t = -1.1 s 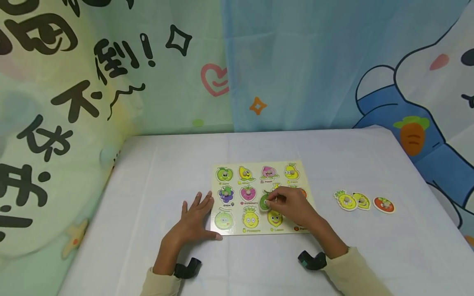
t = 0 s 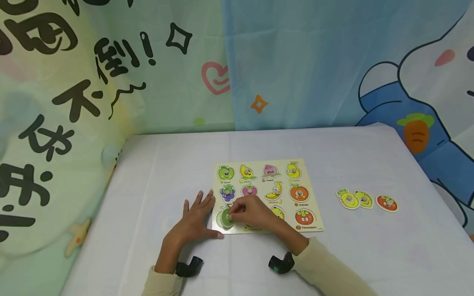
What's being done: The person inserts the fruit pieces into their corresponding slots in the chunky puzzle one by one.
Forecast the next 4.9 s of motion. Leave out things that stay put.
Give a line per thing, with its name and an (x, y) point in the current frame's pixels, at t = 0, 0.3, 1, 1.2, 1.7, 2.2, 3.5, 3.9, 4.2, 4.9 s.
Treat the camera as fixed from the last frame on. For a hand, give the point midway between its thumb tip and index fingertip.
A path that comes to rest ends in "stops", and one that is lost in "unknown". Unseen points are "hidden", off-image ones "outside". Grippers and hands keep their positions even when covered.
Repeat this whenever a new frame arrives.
right hand: (239, 214) (238, 214) (236, 213) (236, 213) (235, 213) (237, 211) (310, 177) (335, 179) (350, 186) (351, 197)

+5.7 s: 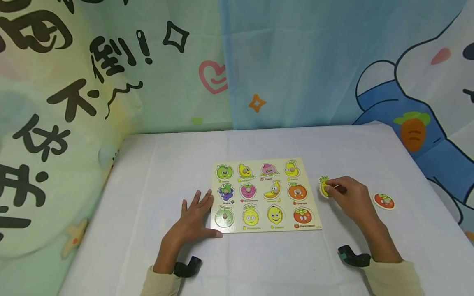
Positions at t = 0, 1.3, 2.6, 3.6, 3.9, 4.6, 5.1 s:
yellow pineapple puzzle piece: (325, 187) (264, 203) (250, 215) stops
right hand: (332, 185) (273, 202) (257, 213) (267, 195) (279, 189) (324, 183) (351, 183)

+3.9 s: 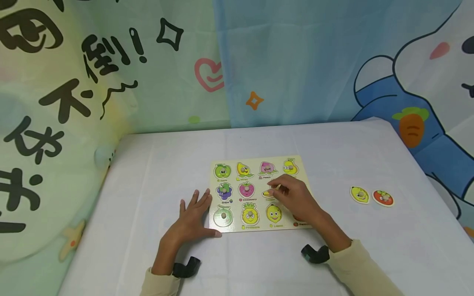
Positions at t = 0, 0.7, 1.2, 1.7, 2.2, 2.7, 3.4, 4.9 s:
yellow lemon puzzle piece: (359, 195) (359, 195) (359, 195) (359, 195) (356, 194) (356, 194) (343, 192) (294, 202)
right hand: (278, 188) (323, 181) (350, 180) (364, 186) (361, 192) (363, 192) (349, 189) (301, 200)

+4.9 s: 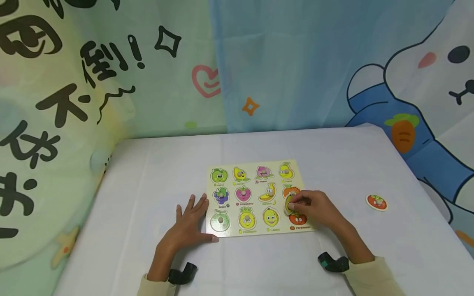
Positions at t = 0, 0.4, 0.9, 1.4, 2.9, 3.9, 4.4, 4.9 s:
yellow lemon puzzle piece: (290, 206) (280, 209) (274, 215) stops
right hand: (297, 203) (288, 207) (283, 213) (280, 214) (279, 213) (335, 180) (366, 182) (385, 195)

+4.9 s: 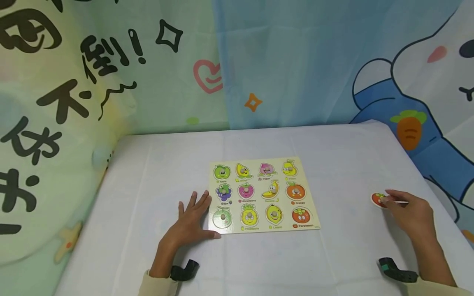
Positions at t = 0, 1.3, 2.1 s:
red-orange persimmon puzzle piece: (380, 200) (369, 192) (334, 195)
right hand: (390, 193) (378, 191) (342, 193)

